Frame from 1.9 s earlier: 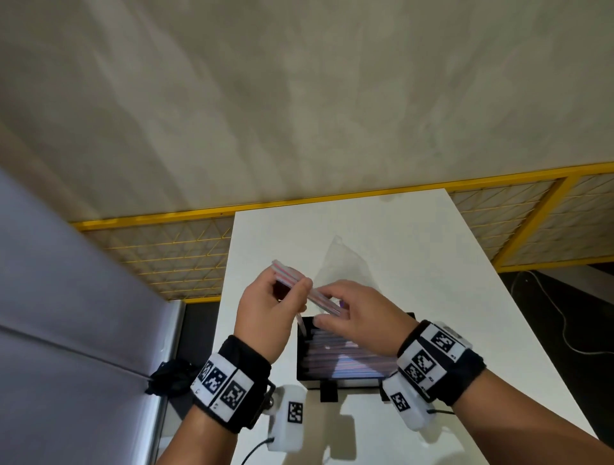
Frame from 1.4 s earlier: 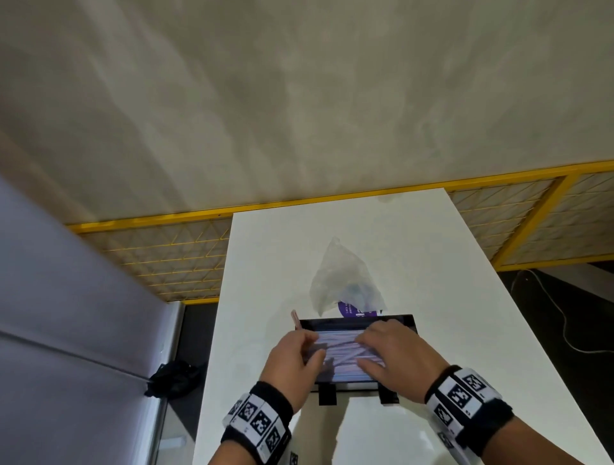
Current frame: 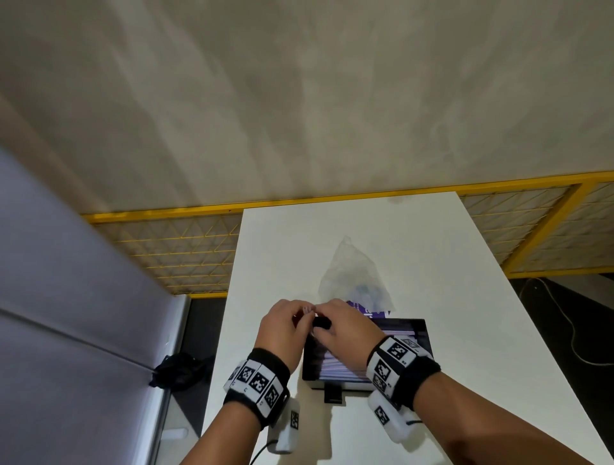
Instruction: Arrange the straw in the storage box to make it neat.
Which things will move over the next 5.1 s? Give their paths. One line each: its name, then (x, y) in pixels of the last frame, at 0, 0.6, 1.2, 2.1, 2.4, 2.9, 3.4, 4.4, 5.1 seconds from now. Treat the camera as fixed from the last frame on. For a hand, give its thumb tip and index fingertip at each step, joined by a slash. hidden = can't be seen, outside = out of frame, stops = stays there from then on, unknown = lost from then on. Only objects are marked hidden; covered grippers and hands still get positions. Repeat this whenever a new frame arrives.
bunch of pastel striped straws: (338, 362) (348, 352) (382, 345) (385, 344) (386, 342) (378, 338) (375, 338) (380, 343) (370, 339)
left hand: (308, 311)/(315, 310) (320, 321)/(323, 323) (389, 372)/(382, 337) (387, 370)/(364, 347) (380, 366)/(358, 339) (372, 362)/(354, 342) (370, 362)/(355, 342) (352, 352)/(342, 336) (349, 375)/(355, 368)
right hand: (313, 325)/(310, 320) (357, 339)/(364, 336) (373, 384)/(376, 323) (379, 387)/(381, 346) (369, 386)/(378, 349) (365, 379)/(374, 346) (370, 385)/(372, 337) (377, 373)/(386, 326) (376, 377)/(378, 365)

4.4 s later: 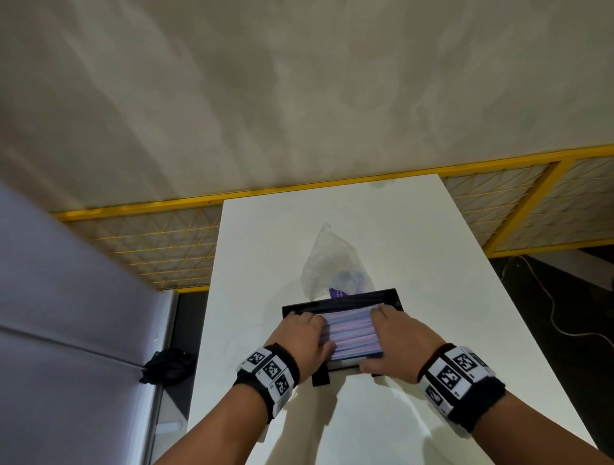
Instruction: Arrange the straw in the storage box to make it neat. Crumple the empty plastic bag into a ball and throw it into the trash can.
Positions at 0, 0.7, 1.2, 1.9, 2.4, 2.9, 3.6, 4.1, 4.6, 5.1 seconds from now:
bunch of pastel striped straws: (349, 333) (343, 329) (342, 326) (340, 328) (372, 331) stops
clear plastic bag: (335, 266) (335, 266) (335, 266) (335, 266) (335, 266) (317, 276) (271, 301) (290, 380) (266, 354) (291, 334)
left hand: (333, 340)/(324, 324) (329, 363)/(337, 356) (332, 362)/(341, 349) (324, 363)/(333, 359) unknown
right hand: (358, 359)/(367, 312) (357, 364)/(360, 351) (357, 366)/(353, 347) (360, 364)/(357, 345) unknown

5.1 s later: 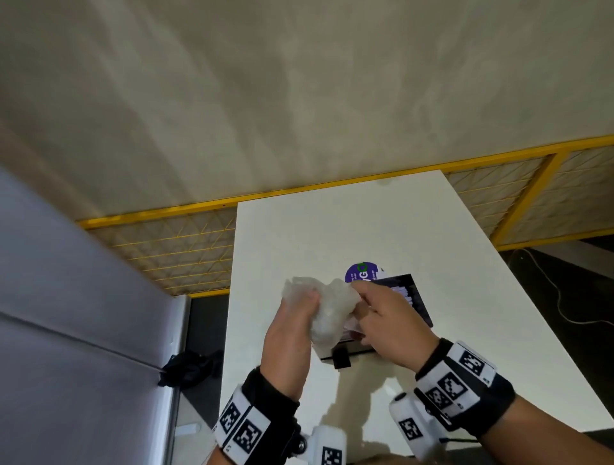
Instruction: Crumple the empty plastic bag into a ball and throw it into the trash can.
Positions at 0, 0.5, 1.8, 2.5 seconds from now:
clear plastic bag: (324, 305) (303, 306) (567, 377) (599, 348)
left hand: (312, 296)/(329, 291) (318, 308)/(303, 302) (545, 390)/(534, 352) (507, 406)/(519, 353)
right hand: (348, 295)/(338, 307) (302, 315)/(296, 279) (597, 404)/(600, 378) (594, 353)/(611, 353)

